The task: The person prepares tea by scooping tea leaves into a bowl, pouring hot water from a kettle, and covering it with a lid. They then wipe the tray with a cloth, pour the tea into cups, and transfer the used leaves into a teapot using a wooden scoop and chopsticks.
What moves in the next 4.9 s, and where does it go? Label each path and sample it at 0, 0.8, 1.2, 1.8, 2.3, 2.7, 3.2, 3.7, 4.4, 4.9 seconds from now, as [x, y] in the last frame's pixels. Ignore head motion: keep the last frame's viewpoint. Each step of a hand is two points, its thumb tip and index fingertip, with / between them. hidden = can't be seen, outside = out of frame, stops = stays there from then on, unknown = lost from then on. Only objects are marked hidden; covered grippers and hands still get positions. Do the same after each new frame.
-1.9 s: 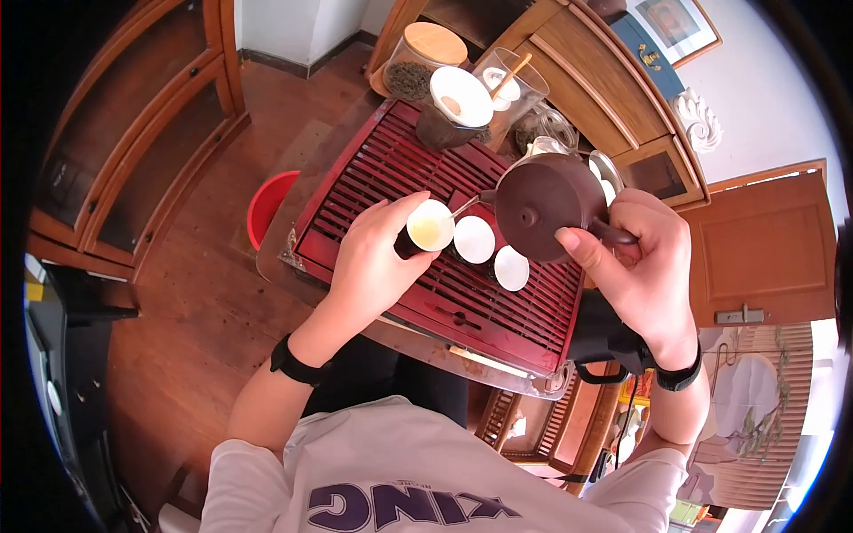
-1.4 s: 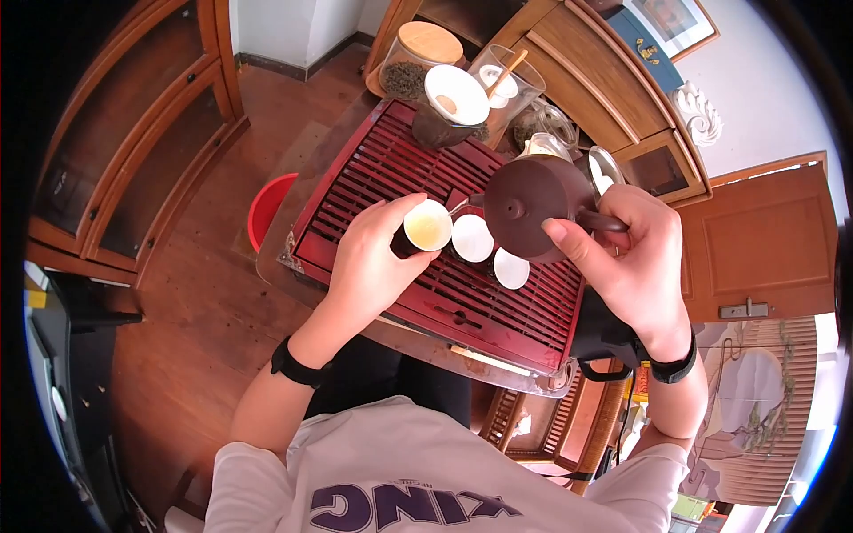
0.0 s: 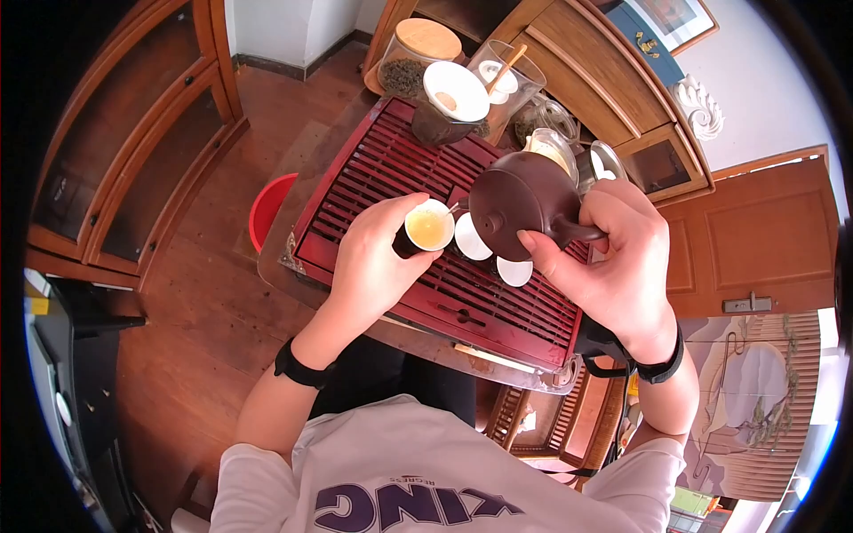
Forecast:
dark brown clay teapot: [524, 205] [551, 227] [572, 223] [578, 221] [572, 218] [554, 225] [559, 229] [559, 227] [555, 238] [569, 232]
right hand: [534, 242]/[592, 247] [558, 256]/[608, 265] [579, 255]/[628, 263] [587, 256]/[639, 265] [580, 256]/[635, 262] [562, 264]/[609, 269] [565, 275]/[607, 276] [567, 273]/[610, 273] [562, 277]/[605, 282] [568, 264]/[617, 274]

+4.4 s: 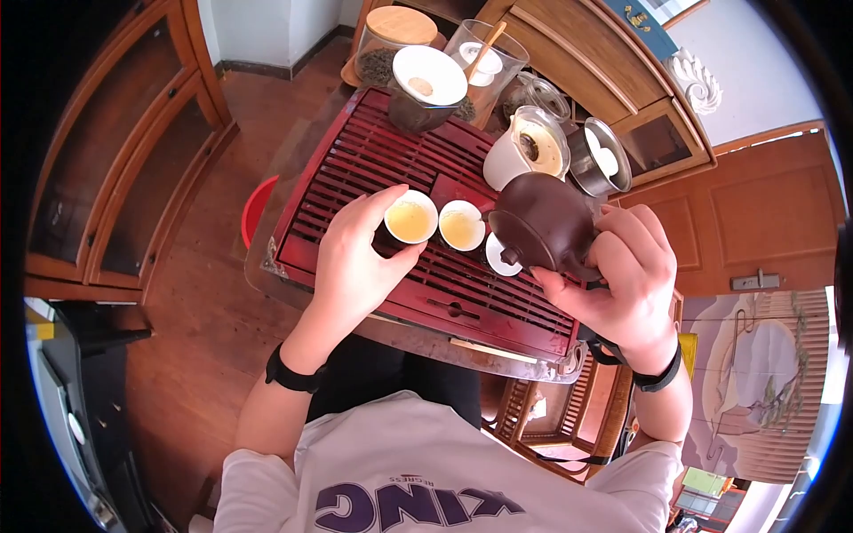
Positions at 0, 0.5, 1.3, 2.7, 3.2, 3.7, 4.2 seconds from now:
dark brown clay teapot: [544, 223] [558, 215] [564, 211] [553, 212] [571, 233] [601, 236] [636, 233]
right hand: [554, 264]/[601, 269] [560, 250]/[614, 259] [567, 244]/[632, 253] [555, 243]/[615, 252] [574, 261]/[626, 267] [609, 263]/[659, 270] [638, 258]/[700, 274]

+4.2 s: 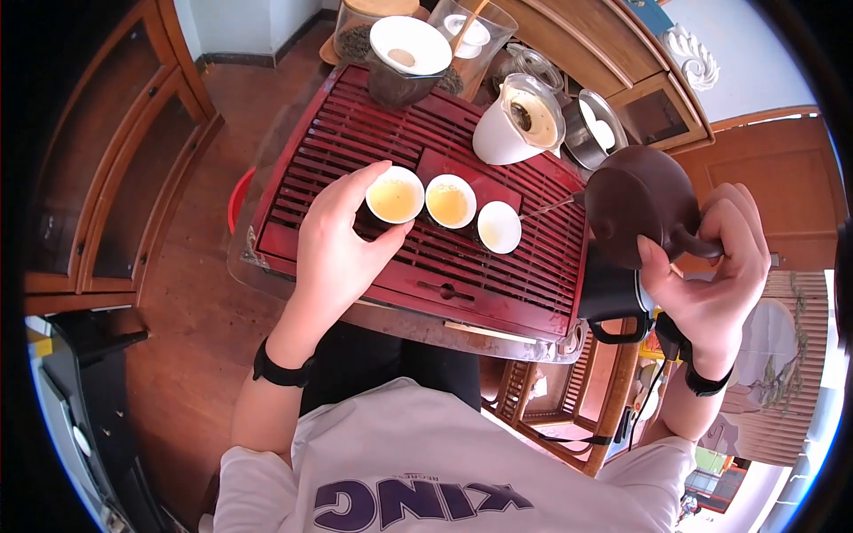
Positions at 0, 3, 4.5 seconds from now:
dark brown clay teapot: [641, 207] [579, 218] [584, 214]
right hand: [644, 234]/[712, 253] [592, 253]/[638, 253] [583, 244]/[649, 248]

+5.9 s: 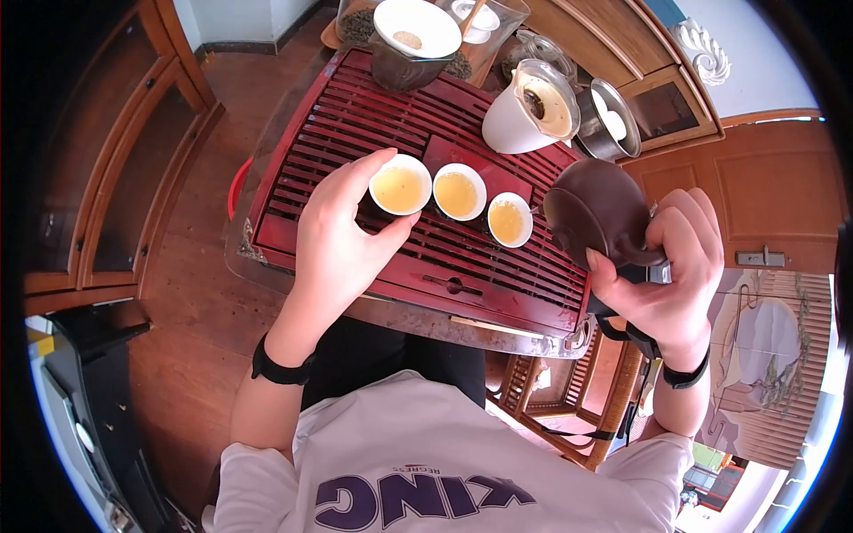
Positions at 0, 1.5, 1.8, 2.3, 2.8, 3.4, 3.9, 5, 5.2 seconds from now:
dark brown clay teapot: [598, 215] hidden [587, 203] [538, 165] [466, 145] [502, 162] [542, 167] [596, 204] [576, 190]

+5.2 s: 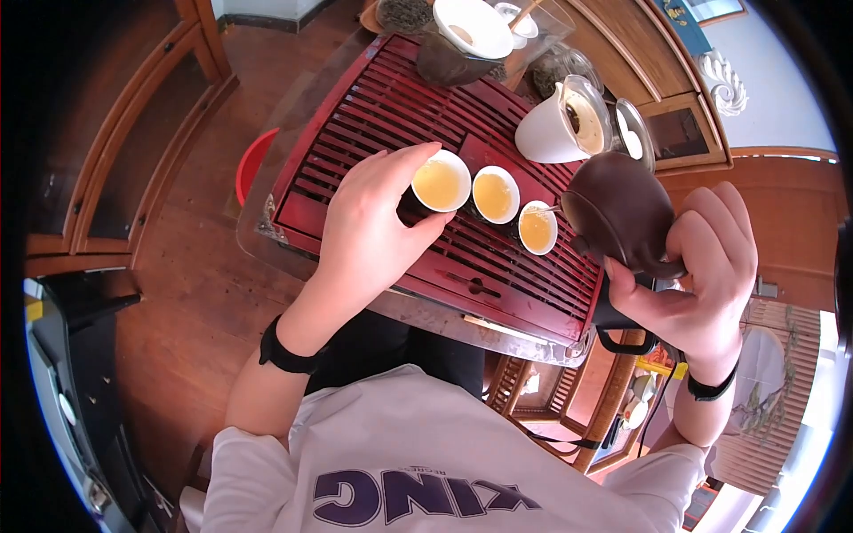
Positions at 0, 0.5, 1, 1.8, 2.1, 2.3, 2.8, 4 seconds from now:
dark brown clay teapot: [620, 212] [572, 176] [526, 158] [587, 158] [604, 155] [600, 156] [586, 157] [585, 164]
right hand: [618, 247]/[689, 266] [573, 215]/[654, 229] [533, 196]/[612, 197] [575, 218]/[692, 242] [595, 217]/[714, 250] [591, 217]/[711, 255] [575, 228]/[688, 255] [594, 226]/[673, 261]

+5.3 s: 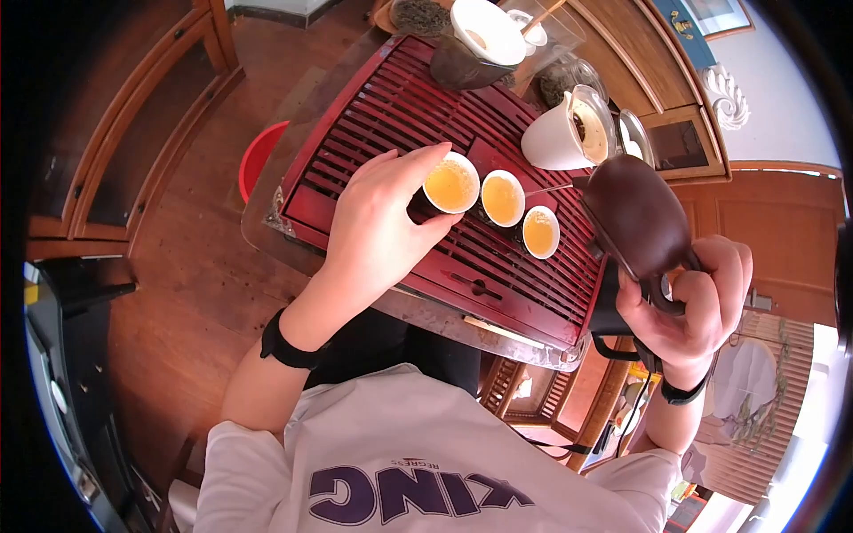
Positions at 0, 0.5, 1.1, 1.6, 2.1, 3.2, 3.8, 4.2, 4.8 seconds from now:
dark brown clay teapot: [636, 217] [648, 247] [660, 239] [662, 217] [652, 202] [629, 197] [611, 201] [580, 193] [540, 157]
right hand: [632, 263]/[678, 289] [640, 289]/[680, 314] [652, 282]/[695, 313] [649, 271]/[704, 299] [635, 264]/[704, 300] [620, 262]/[685, 293] [601, 262]/[667, 288] [579, 257]/[659, 274] [558, 206]/[624, 206]

